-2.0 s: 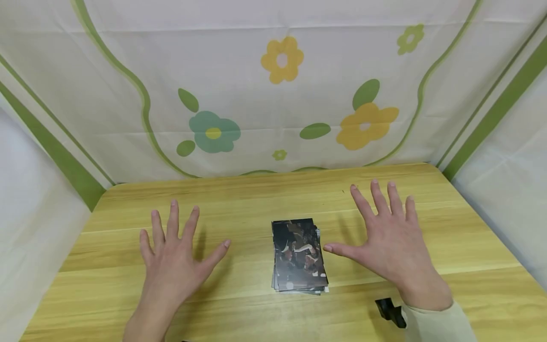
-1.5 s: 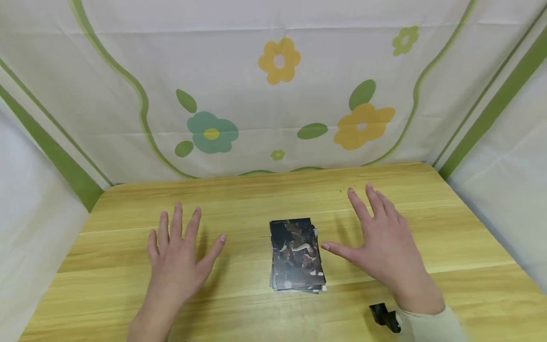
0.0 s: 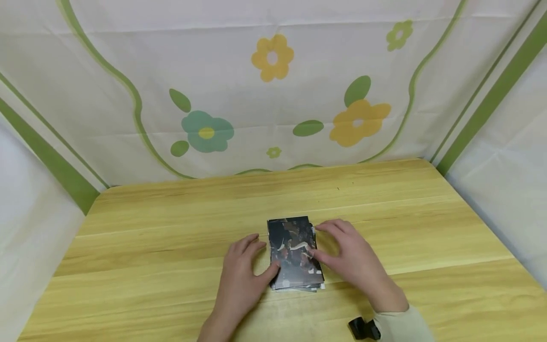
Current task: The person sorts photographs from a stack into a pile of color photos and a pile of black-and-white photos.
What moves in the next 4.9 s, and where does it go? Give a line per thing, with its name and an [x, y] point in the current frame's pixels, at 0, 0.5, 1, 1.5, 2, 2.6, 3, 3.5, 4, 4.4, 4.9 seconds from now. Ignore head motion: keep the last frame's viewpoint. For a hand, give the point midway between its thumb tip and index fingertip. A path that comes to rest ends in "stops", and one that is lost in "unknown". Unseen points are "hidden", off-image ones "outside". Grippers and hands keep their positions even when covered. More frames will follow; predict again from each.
left hand: [271, 257] [280, 264] stops
right hand: [314, 241] [307, 248] stops

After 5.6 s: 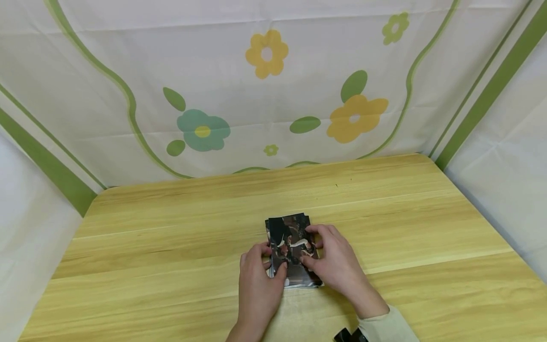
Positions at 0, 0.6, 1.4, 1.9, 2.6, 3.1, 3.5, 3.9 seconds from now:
dark color photo with white streak: [291, 248] [291, 248] [289, 245] [285, 239] [280, 230] [278, 233] [297, 232] [354, 235]
left hand: [279, 260] [279, 260] [277, 258] [268, 249] [257, 240] [256, 242] [278, 241] [333, 244]
right hand: [304, 247] [304, 247] [303, 240] [299, 235] [300, 234] [298, 236] [317, 235] [373, 232]

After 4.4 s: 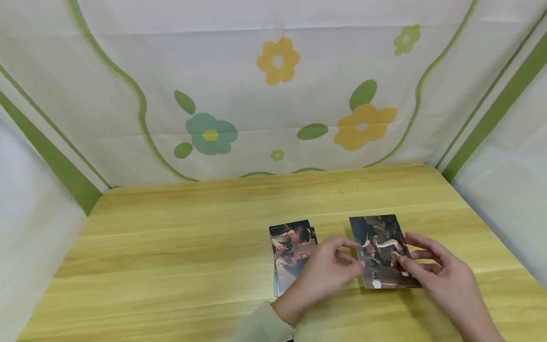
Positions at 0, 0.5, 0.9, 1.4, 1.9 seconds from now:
left hand: [367, 262] [373, 271] [366, 266] [286, 258] [250, 261]
right hand: [404, 248] [404, 254] [398, 253] [343, 243] [338, 240]

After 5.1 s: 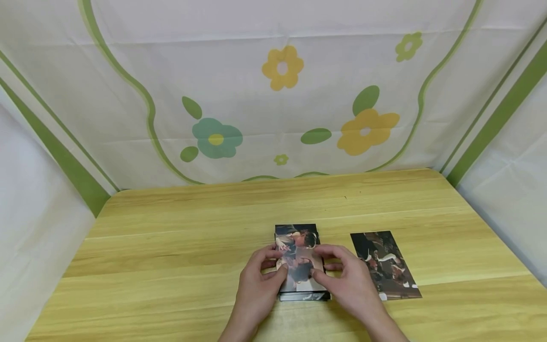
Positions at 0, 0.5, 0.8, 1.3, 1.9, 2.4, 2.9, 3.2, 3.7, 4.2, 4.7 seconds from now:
color photo of two faces in close-up: [300, 257] [299, 256] [300, 252] [298, 245] [295, 242] [294, 241] [292, 242] [291, 240] [319, 242] [373, 248] [383, 258]
left hand: [287, 265] [286, 263] [284, 262] [276, 251] [270, 248] [269, 249] [267, 249] [266, 248] [300, 253] [360, 261] [372, 268]
right hand: [313, 264] [313, 262] [315, 260] [318, 254] [319, 252] [318, 252] [316, 254] [315, 254] [343, 250] [397, 255] [406, 264]

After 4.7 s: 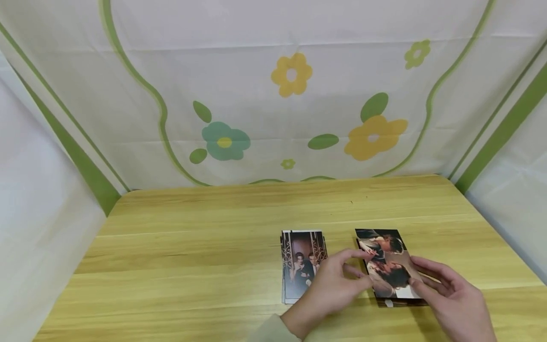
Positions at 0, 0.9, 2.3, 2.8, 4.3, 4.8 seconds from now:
left hand: [378, 272] [386, 283] [263, 259] [258, 257] [277, 267] [278, 265]
right hand: [413, 270] [411, 272] [334, 255] [333, 256] stops

